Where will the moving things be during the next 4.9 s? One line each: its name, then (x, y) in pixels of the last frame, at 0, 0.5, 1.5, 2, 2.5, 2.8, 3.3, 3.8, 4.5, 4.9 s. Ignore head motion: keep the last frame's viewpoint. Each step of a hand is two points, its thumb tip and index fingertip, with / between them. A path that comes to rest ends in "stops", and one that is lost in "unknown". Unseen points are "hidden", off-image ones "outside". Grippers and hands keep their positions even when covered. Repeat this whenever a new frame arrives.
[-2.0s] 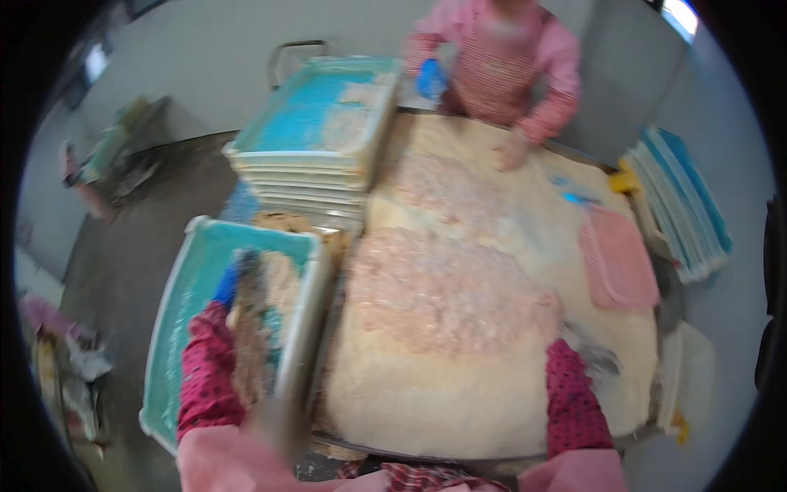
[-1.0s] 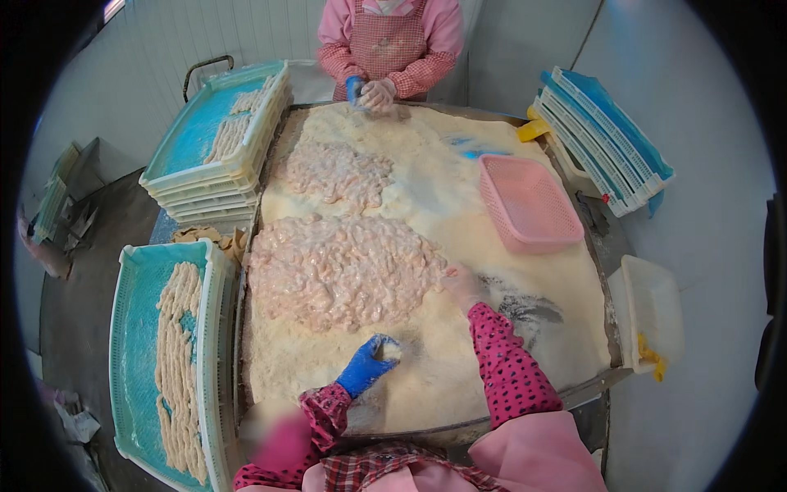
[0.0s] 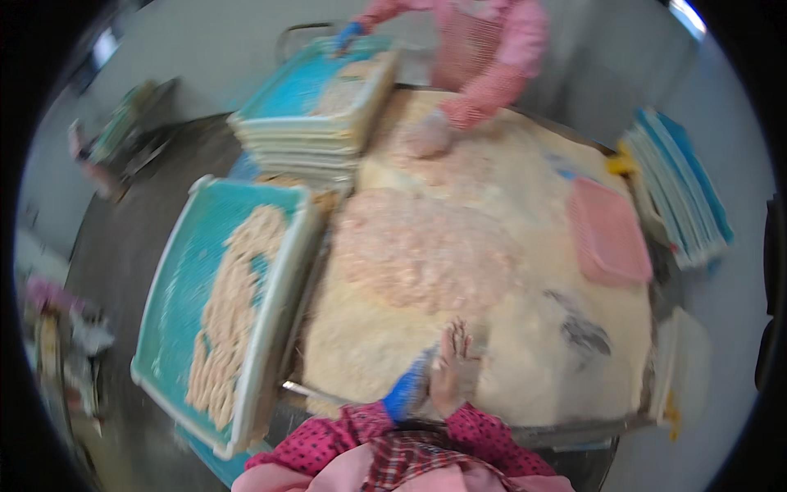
floured chicken strip: (437, 368) (166, 344) hidden hidden hidden hidden hidden hidden hidden hidden
floured chicken strip: hidden hidden (474, 357) (447, 366) (280, 276) (212, 287) hidden hidden hidden hidden
floured chicken strip: hidden hidden hidden hidden hidden (527, 267) (450, 353) (456, 340) (443, 351) (324, 252)
left hand: (420, 354)/(437, 343) (154, 342)/(158, 328) (451, 370)/(459, 348) (439, 346)/(459, 346) (249, 264)/(272, 249) (197, 269)/(211, 265) (377, 347)/(376, 323) (438, 341)/(453, 334) (429, 343)/(448, 336) (300, 238)/(313, 231)
right hand: (423, 361)/(436, 329) (482, 370)/(483, 353) (504, 372)/(510, 359) (445, 353)/(461, 322) (519, 264)/(521, 259) (528, 262)/(531, 258) (476, 362)/(477, 346) (462, 368)/(463, 348) (441, 343)/(453, 311) (471, 237)/(477, 225)

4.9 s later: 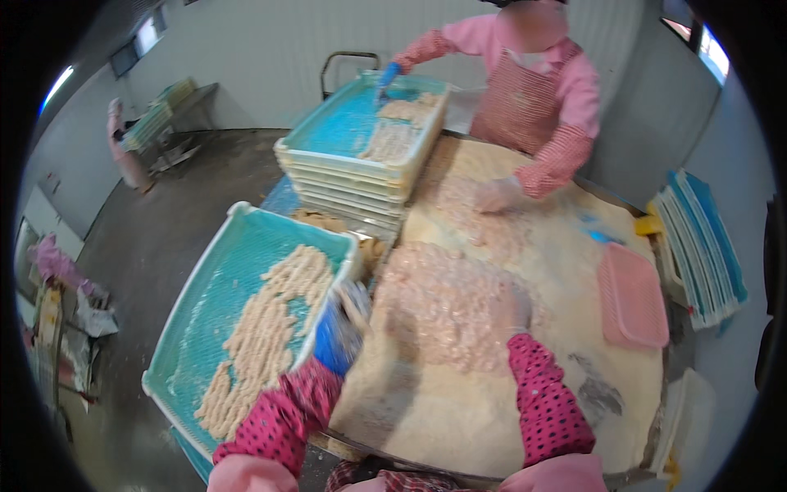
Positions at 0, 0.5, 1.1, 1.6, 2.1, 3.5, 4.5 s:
floured chicken strip: (353, 306) (274, 268) hidden hidden hidden hidden hidden
floured chicken strip: hidden (525, 298) (479, 408) (481, 419) (422, 401) hidden hidden
floured chicken strip: hidden hidden hidden hidden hidden (500, 412) (463, 421)
left hand: (329, 290)/(345, 285) (267, 244)/(271, 238) (454, 428)/(464, 400) (479, 417)/(487, 406) (400, 374)/(419, 364) (471, 431)/(471, 411) (460, 425)/(467, 405)
right hand: (496, 296)/(503, 286) (518, 304)/(519, 294) (489, 427)/(500, 403) (484, 414)/(494, 391) (482, 341)/(480, 333) (503, 424)/(511, 407) (454, 425)/(455, 400)

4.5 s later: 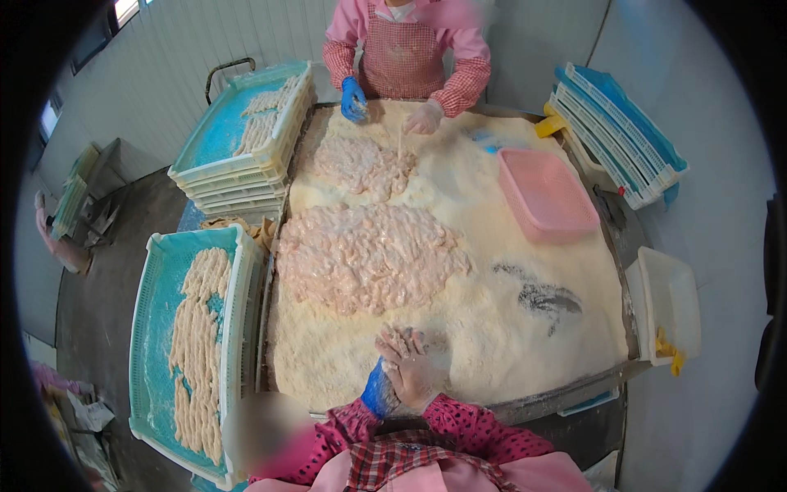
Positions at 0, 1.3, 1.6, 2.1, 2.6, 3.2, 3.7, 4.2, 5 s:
floured chicken strip: (396, 359) (184, 406) hidden hidden hidden hidden hidden hidden hidden
floured chicken strip: hidden (435, 249) (396, 367) (388, 358) (365, 360) (189, 272) hidden hidden hidden
floured chicken strip: hidden hidden hidden hidden hidden (479, 237) (450, 354) (434, 353) (361, 364)
left hand: (396, 364)/(400, 344) (166, 395)/(170, 385) (267, 368)/(257, 344) (384, 363)/(387, 349) (348, 352)/(366, 328) (170, 256)/(184, 256) (303, 317)/(304, 293) (434, 368)/(439, 355) (364, 371)/(361, 361)
right hand: (384, 365)/(376, 339) (427, 252)/(430, 242) (445, 358)/(442, 342) (481, 343)/(485, 324) (368, 345)/(367, 312) (471, 241)/(472, 236) (468, 349)/(466, 337) (461, 270)/(465, 263) (470, 268)/(474, 260)

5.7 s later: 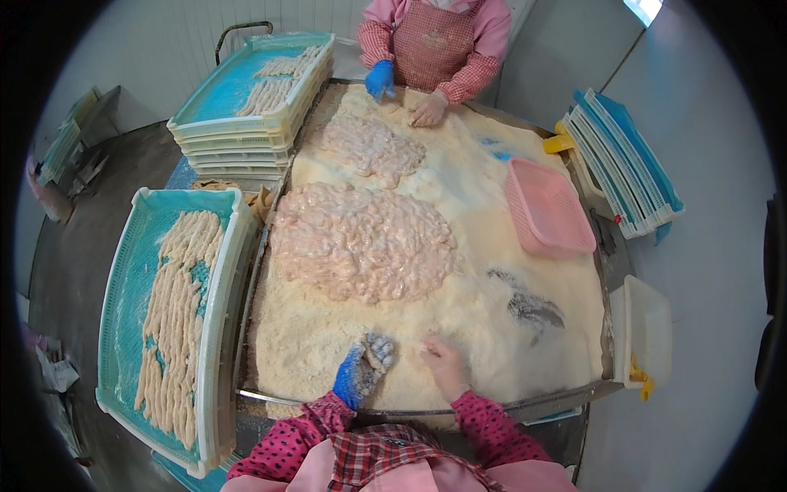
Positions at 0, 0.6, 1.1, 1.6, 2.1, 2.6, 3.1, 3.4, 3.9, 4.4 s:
floured chicken strip: (373, 358) (353, 351) (396, 348) (343, 346) (120, 370) (145, 377) hidden hidden hidden hidden
floured chicken strip: hidden hidden hidden hidden (397, 260) (388, 331) (404, 357) (350, 350) (374, 354) (359, 346)
left hand: (356, 342)/(369, 334) (339, 340)/(352, 330) (382, 342)/(386, 318) (317, 340)/(338, 324) (105, 364)/(116, 357) (126, 367)/(130, 350) (405, 372)/(411, 354) (358, 366)/(361, 352) (382, 365)/(377, 354) (362, 353)/(361, 346)
right hand: (426, 358)/(426, 336) (421, 351)/(418, 342) (383, 360)/(376, 331) (342, 334)/(347, 298) (395, 268)/(394, 258) (403, 332)/(393, 322) (464, 278)/(467, 267) (452, 274)/(458, 266) (457, 288)/(458, 281) (446, 291)/(452, 282)

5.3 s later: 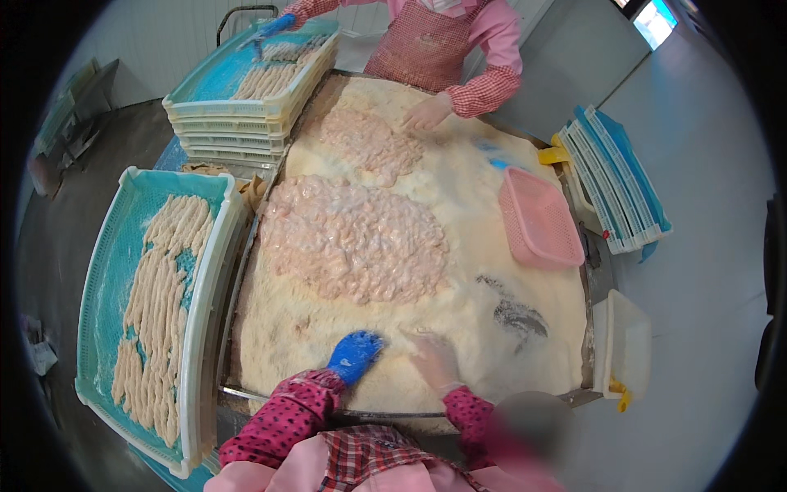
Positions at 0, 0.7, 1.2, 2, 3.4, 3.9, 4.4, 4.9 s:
floured chicken strip: (378, 342) (386, 358) (167, 212) hidden hidden hidden hidden hidden
floured chicken strip: hidden hidden (446, 280) (411, 347) (394, 351) (176, 210) (162, 215) hidden
floured chicken strip: hidden hidden hidden hidden hidden hidden (433, 296) (411, 308)
left hand: (374, 357)/(384, 340) (385, 360)/(393, 345) (143, 205)/(167, 195) (299, 321)/(303, 291) (393, 342)/(394, 325) (156, 200)/(172, 192) (148, 210)/(156, 199) (328, 340)/(329, 319)
right hand: (412, 360)/(416, 339) (377, 358)/(377, 329) (441, 279)/(447, 273) (425, 352)/(428, 322) (393, 341)/(400, 314) (434, 269)/(439, 261) (425, 306)/(425, 299) (400, 321)/(409, 305)

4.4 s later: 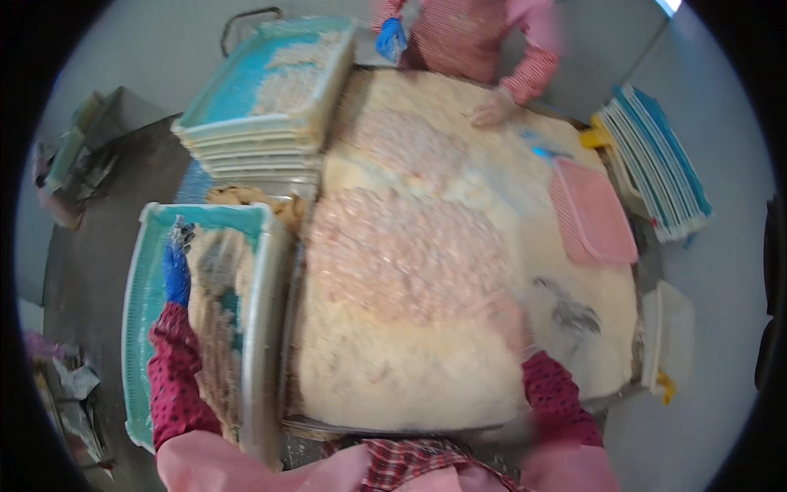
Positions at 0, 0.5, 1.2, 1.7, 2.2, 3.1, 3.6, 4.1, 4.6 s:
floured chicken strip: (494, 307) (472, 321) (428, 365) (401, 385) (181, 311) hidden hidden hidden hidden
floured chicken strip: hidden hidden hidden hidden (477, 333) (449, 366) (451, 354) (364, 363) (168, 406)
left hand: (178, 243)/(185, 230) (389, 359)/(389, 338) (423, 379)/(424, 357) (400, 370)/(411, 371) (159, 305)/(172, 291) (362, 399)/(354, 357) (450, 366)/(450, 347) (337, 352)/(359, 341) (150, 398)/(159, 391)
right hand: (487, 319)/(486, 311) (462, 335)/(470, 317) (487, 321)/(490, 312) (480, 356)/(484, 344) (473, 340)/(475, 331) (472, 382)/(472, 353) (487, 354)/(490, 332) (433, 335)/(445, 311) (458, 307)/(465, 294)

